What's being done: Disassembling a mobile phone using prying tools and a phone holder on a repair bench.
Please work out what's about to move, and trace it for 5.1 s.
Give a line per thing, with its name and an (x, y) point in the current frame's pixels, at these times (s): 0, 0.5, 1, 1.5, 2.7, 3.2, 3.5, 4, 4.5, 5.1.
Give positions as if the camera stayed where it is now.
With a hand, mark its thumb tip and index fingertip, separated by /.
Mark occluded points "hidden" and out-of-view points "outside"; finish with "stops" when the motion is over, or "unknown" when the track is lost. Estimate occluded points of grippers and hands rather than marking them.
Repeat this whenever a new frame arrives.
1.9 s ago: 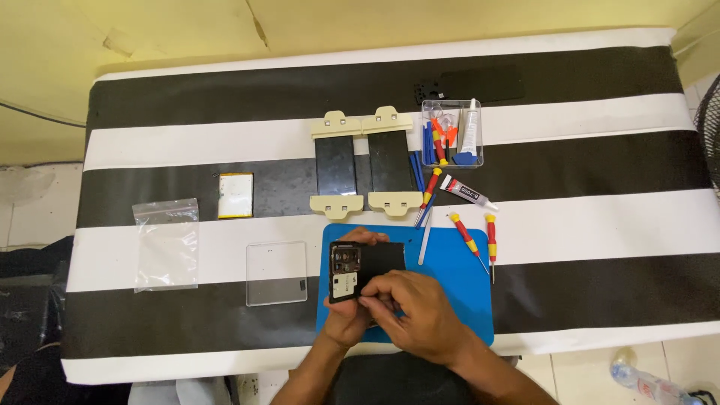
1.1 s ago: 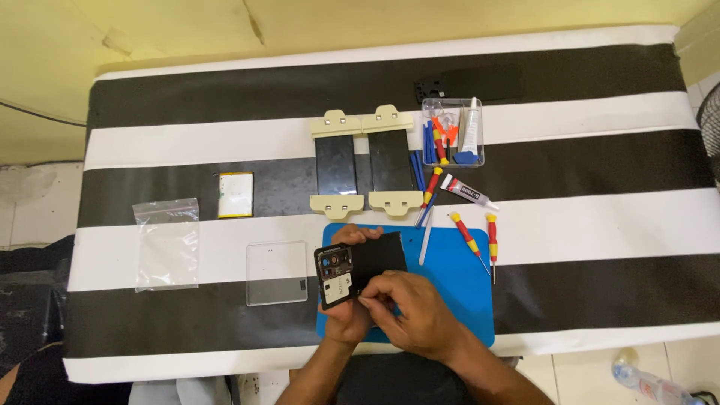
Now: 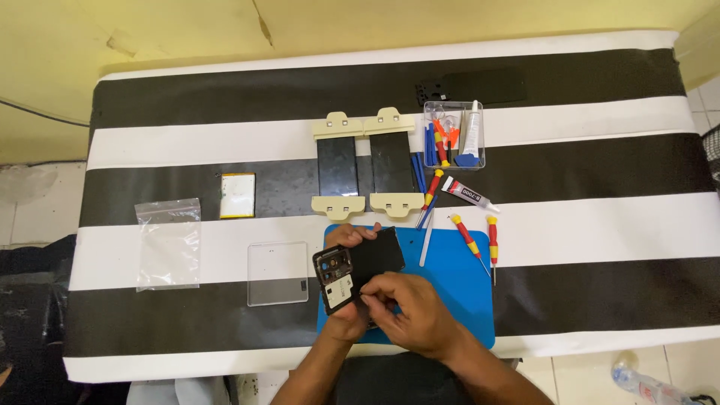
left hand: (333, 306)/(357, 246) (332, 303)/(370, 241) (348, 298)/(367, 241) (335, 298)/(363, 240) (326, 295)/(360, 238) (335, 301)/(351, 242) (338, 299)/(353, 244) (340, 300)/(355, 244) (342, 301)/(361, 247) (336, 298)/(369, 241)

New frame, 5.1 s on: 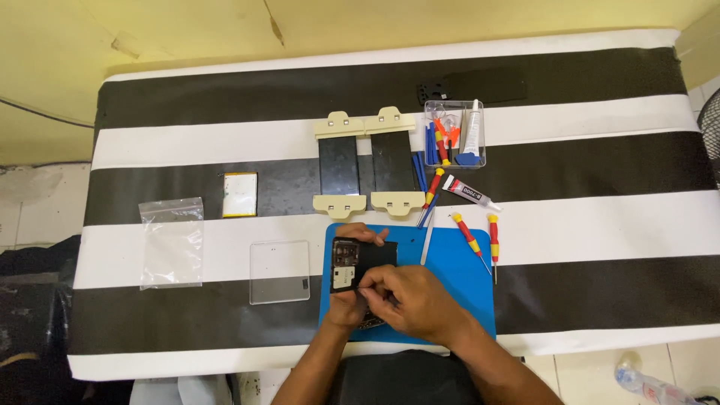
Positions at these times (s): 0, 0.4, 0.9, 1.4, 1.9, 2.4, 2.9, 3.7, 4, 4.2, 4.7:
right hand: (363, 296)/(363, 288) (361, 295)/(364, 290) (360, 295)/(360, 286) (361, 296)/(364, 293) (361, 298)/(361, 284) (363, 300)/(364, 296) (366, 297)/(367, 288) (365, 298)/(368, 297) (373, 296)/(375, 295) (375, 294)/(379, 295) (377, 281)/(378, 281)

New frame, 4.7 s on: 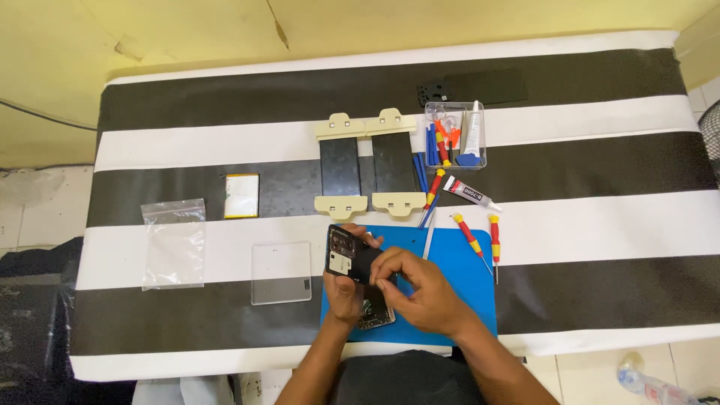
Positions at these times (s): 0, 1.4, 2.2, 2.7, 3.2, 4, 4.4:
black phone back cover: (360, 259) (345, 256) (364, 269) (357, 268) (345, 255) (355, 262) (356, 259)
left hand: (340, 283)/(362, 233) (301, 264)/(351, 226) (345, 293)/(356, 247) (361, 288)/(356, 234) (324, 269)/(338, 225) (346, 279)/(344, 234) (344, 277)/(348, 233)
right hand: (378, 279)/(379, 280) (461, 262)/(456, 274) (365, 291)/(374, 292) (368, 293)/(376, 295) (394, 285)/(395, 292) (358, 285)/(368, 291) (362, 289)/(364, 285)

